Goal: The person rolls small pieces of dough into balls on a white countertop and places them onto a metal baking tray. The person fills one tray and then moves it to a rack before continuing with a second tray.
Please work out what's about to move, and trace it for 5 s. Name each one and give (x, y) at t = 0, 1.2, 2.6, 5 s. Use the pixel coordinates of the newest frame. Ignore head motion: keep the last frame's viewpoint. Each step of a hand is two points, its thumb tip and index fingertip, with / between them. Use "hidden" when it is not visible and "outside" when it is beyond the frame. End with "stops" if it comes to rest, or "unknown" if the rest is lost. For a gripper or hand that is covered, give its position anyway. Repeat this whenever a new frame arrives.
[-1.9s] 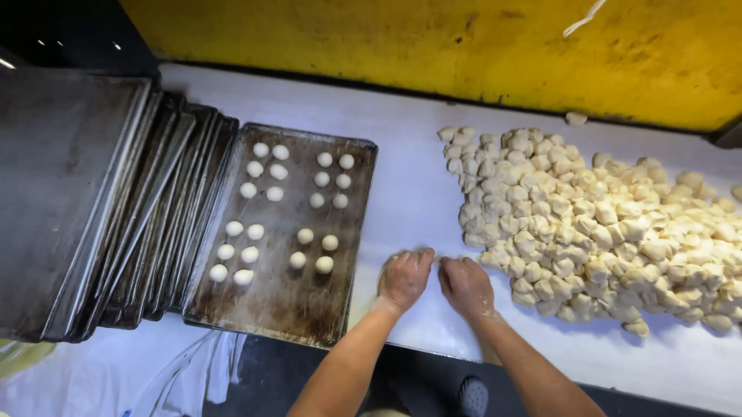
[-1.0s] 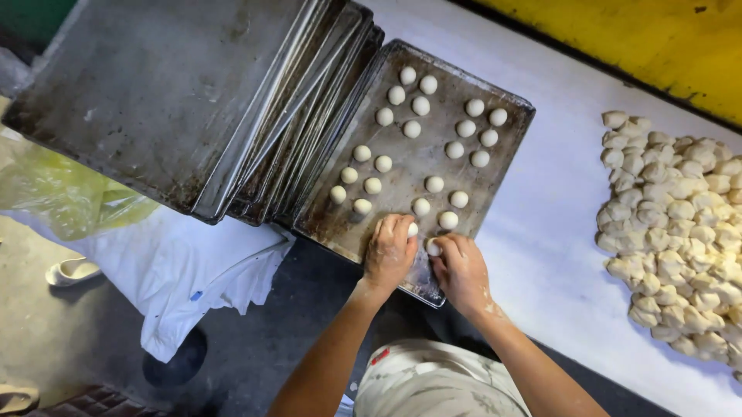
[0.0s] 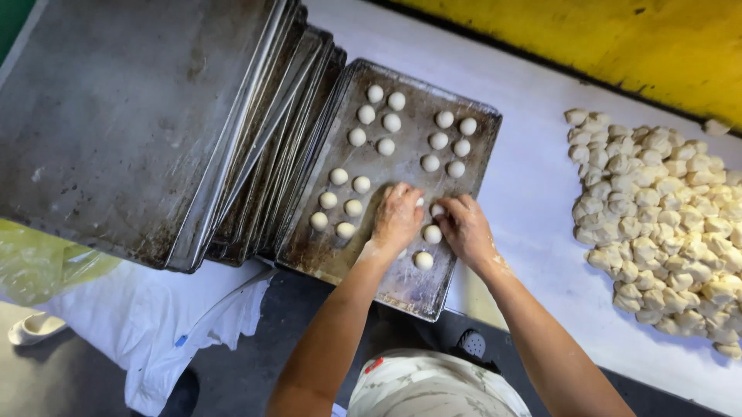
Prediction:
metal baking tray: (391, 188) (384, 236) outside (417, 240)
dough ball: hidden (385, 294) outside hidden
dough ball: (423, 259) (409, 300) outside hidden
dough ball: hidden (391, 267) outside hidden
dough ball: (432, 234) (418, 274) outside hidden
dough ball: (419, 202) (400, 242) outside hidden
dough ball: (437, 210) (428, 251) outside hidden
left hand: (419, 209)/(423, 197) (357, 353)/(356, 333) outside (385, 303)/(382, 295)
right hand: (439, 217)/(439, 201) (520, 316)/(520, 308) outside unknown

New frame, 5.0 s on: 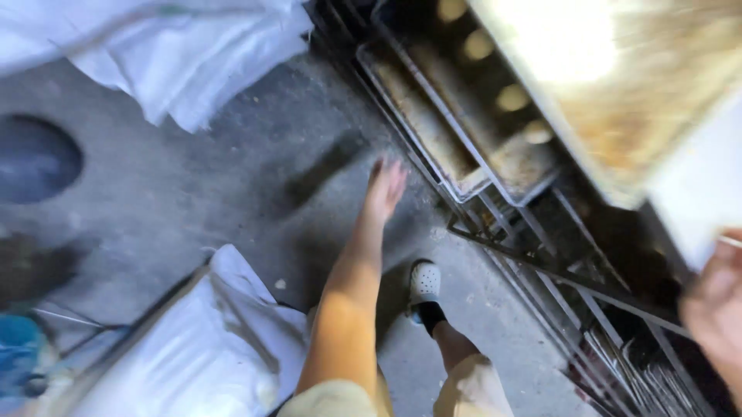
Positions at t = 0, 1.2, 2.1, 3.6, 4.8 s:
left hand: (393, 167)/(389, 161) outside outside outside outside

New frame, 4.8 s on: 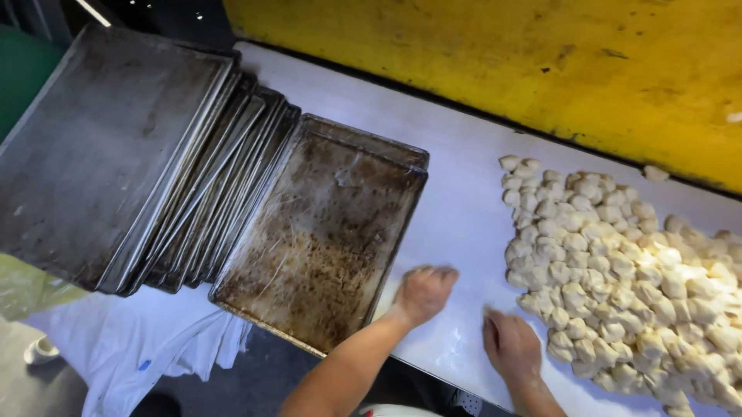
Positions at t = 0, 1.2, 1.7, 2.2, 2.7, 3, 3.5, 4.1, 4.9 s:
dough ball: hidden hidden hidden hidden (475, 296) (501, 323) hidden hidden hidden
left hand: (441, 281)/(452, 275) (322, 160)/(321, 145) (349, 197)/(346, 178) (451, 286)/(447, 265) (463, 305)/(469, 279) (454, 287)/(456, 279) (422, 307)/(414, 310) (425, 316)/(426, 311) (445, 306)/(448, 298)
right hand: (488, 323)/(490, 316) (333, 171)/(337, 159) (476, 212)/(472, 208) (495, 169)/(491, 156) (464, 309)/(475, 282) (491, 332)/(504, 320) (489, 348)/(494, 348) (483, 358)/(485, 353) (470, 332)/(471, 324)

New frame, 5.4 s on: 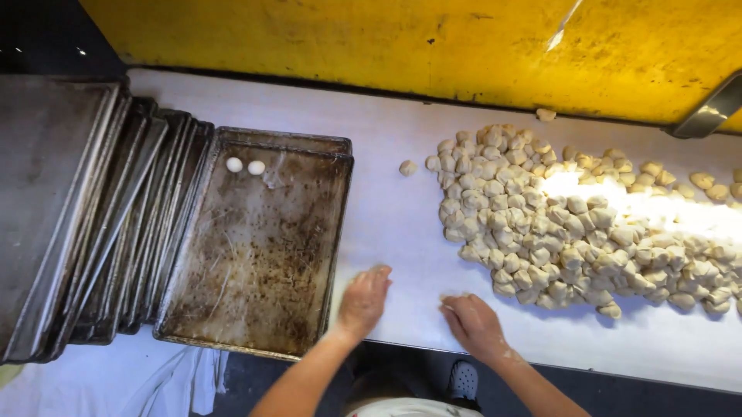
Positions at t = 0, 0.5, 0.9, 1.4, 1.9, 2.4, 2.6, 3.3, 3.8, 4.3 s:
dough ball: hidden hidden hidden (448, 301) (265, 215) (256, 190) stops
left hand: (391, 275)/(392, 265) (395, 271)/(398, 267) (389, 276)/(393, 268) (401, 285)/(403, 274) (241, 194)/(234, 177) (241, 194)/(237, 178) (234, 196)/(220, 167) (436, 175)/(427, 172) (414, 251)/(411, 250) (404, 275)/(405, 273)
right hand: (440, 301)/(442, 298) (445, 293)/(446, 292) (451, 303)/(450, 295) (445, 310)/(443, 294) (273, 226)/(267, 207) (275, 207)/(270, 182) (386, 178)/(378, 157) (471, 300)/(472, 290) (424, 275)/(428, 280) (433, 289)/(435, 290)

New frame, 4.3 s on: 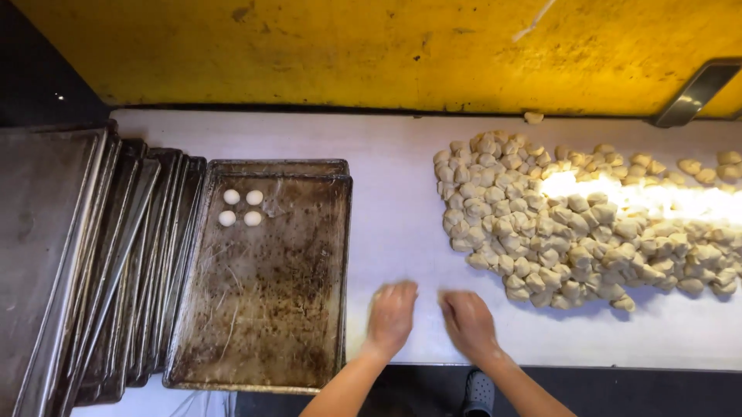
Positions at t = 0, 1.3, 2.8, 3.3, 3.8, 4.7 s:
dough ball: hidden hidden (460, 304) (246, 246) stops
left hand: (414, 291)/(414, 288) (406, 299)/(404, 290) (379, 307)/(390, 293) (237, 249)/(227, 236) (239, 263)/(218, 238) (415, 287)/(414, 274)
right hand: (443, 301)/(445, 302) (449, 327)/(450, 316) (455, 310)/(452, 290) (248, 252)/(247, 240) (373, 289)/(373, 282) (453, 174)/(457, 167)

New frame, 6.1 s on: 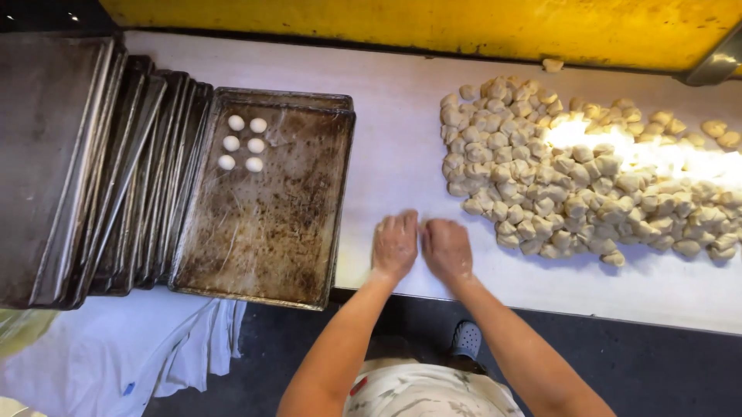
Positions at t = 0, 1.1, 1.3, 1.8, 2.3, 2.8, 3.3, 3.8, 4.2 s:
dough ball: hidden hidden hidden hidden hidden hidden hidden (344, 182) (327, 134)
left hand: (413, 231)/(413, 220) (387, 238)/(393, 230) (407, 203)/(410, 194) (406, 211)/(409, 202) (408, 213)/(406, 205) (411, 202)/(409, 196) (413, 213)/(409, 209) (306, 138)/(305, 119) (311, 141)/(307, 126)
right hand: (423, 238)/(432, 241) (442, 260)/(444, 259) (425, 220)/(428, 218) (426, 226)/(428, 223) (428, 240)/(426, 235) (428, 229)/(427, 220) (433, 240)/(434, 240) (343, 194)/(342, 173) (345, 168)/(350, 142)

